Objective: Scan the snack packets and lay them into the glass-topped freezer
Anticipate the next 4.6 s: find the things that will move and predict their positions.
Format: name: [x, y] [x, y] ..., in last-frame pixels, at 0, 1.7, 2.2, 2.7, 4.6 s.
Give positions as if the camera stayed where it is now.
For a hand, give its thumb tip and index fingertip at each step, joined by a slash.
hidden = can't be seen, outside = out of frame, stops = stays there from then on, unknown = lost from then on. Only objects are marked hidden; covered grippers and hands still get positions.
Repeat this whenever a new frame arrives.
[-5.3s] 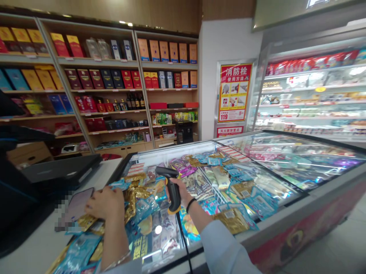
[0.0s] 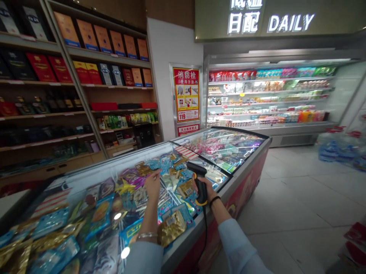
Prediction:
black and yellow barcode scanner: [200, 183] hidden [195, 184] [121, 210] [93, 234]
small blue snack packet: [165, 165] [170, 180] [164, 180] [18, 243] outside
left hand: [159, 173]/[162, 171] [169, 182]/[165, 179] [165, 179]/[162, 183] [9, 252]/[9, 259] [0, 273]/outside

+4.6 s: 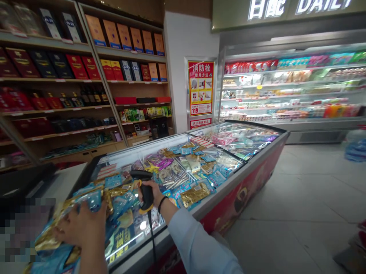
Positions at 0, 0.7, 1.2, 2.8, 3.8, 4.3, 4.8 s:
black and yellow barcode scanner: [145, 190] [145, 189] [149, 186] [226, 160] stops
left hand: [101, 201]/[85, 198] [106, 198]/[97, 196] [116, 191]/[109, 183] [196, 159]/[197, 160] [191, 158]/[190, 160] [191, 162]/[189, 163] [187, 162]/[186, 162]
right hand: [143, 181]/[138, 187] [143, 182]/[137, 187] [150, 178]/[144, 183] [225, 156]/[221, 159] stops

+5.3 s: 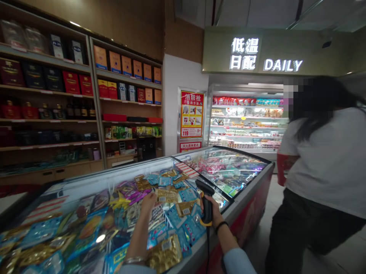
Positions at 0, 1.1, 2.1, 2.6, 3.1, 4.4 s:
black and yellow barcode scanner: [206, 202] [206, 203] [201, 203] [126, 220] [64, 252] [60, 266]
gold snack packet: [166, 196] [163, 195] [147, 194] [61, 214] [10, 230] outside
left hand: [157, 197]/[157, 196] [153, 195]/[153, 194] [135, 196]/[136, 194] [33, 221]/[35, 215] outside outside
right hand: [205, 195]/[200, 198] [206, 192]/[200, 197] [198, 195]/[195, 198] [121, 208]/[120, 214] [51, 245]/[53, 245] [45, 258]/[52, 257]

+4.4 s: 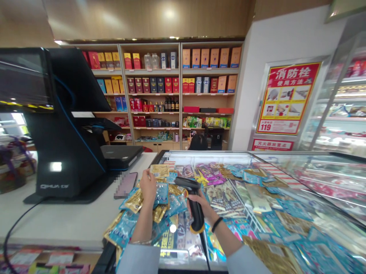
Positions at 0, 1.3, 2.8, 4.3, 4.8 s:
black and yellow barcode scanner: [194, 204] [238, 203] [325, 235] [258, 208] [258, 204]
small blue snack packet: hidden hidden [256, 198] [211, 171] [209, 167]
left hand: [150, 172]/[152, 170] [176, 174]/[176, 172] [257, 201]/[249, 190] [212, 174]/[205, 173] [210, 172]/[203, 169]
right hand: [189, 195]/[188, 195] [235, 192]/[231, 198] [316, 220]/[308, 223] [251, 197]/[247, 200] [254, 197]/[247, 197]

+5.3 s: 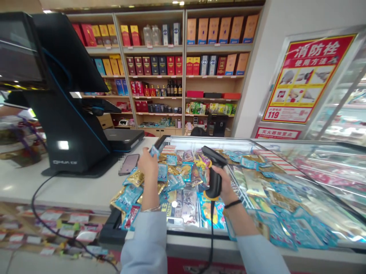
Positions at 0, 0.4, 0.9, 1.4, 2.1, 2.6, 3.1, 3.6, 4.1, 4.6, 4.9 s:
black and yellow barcode scanner: [214, 174] [195, 175] [191, 182] [190, 182] [191, 180] [191, 180] [194, 179] [235, 184] [290, 196] [308, 202] [302, 194]
large gold snack packet: [252, 227] [252, 227] [252, 227] [252, 227] [252, 227] [252, 227] [252, 227] [252, 227] [240, 213] [245, 179] [254, 159]
left hand: [155, 155]/[149, 149] [149, 160]/[147, 156] [151, 157]/[149, 154] [153, 151]/[151, 154] [151, 152]/[149, 152] [151, 151]/[147, 151] [156, 153]/[153, 153] [194, 157]/[194, 155] [227, 207]/[234, 198] [238, 183]/[237, 176] [239, 159]/[234, 153]
right hand: [211, 166]/[207, 168] [193, 167]/[188, 169] [187, 173]/[185, 175] [187, 173]/[184, 175] [189, 171]/[185, 173] [189, 171]/[185, 174] [192, 171]/[189, 172] [232, 176]/[229, 178] [290, 187]/[281, 188] [308, 194]/[300, 196] [301, 185]/[294, 189]

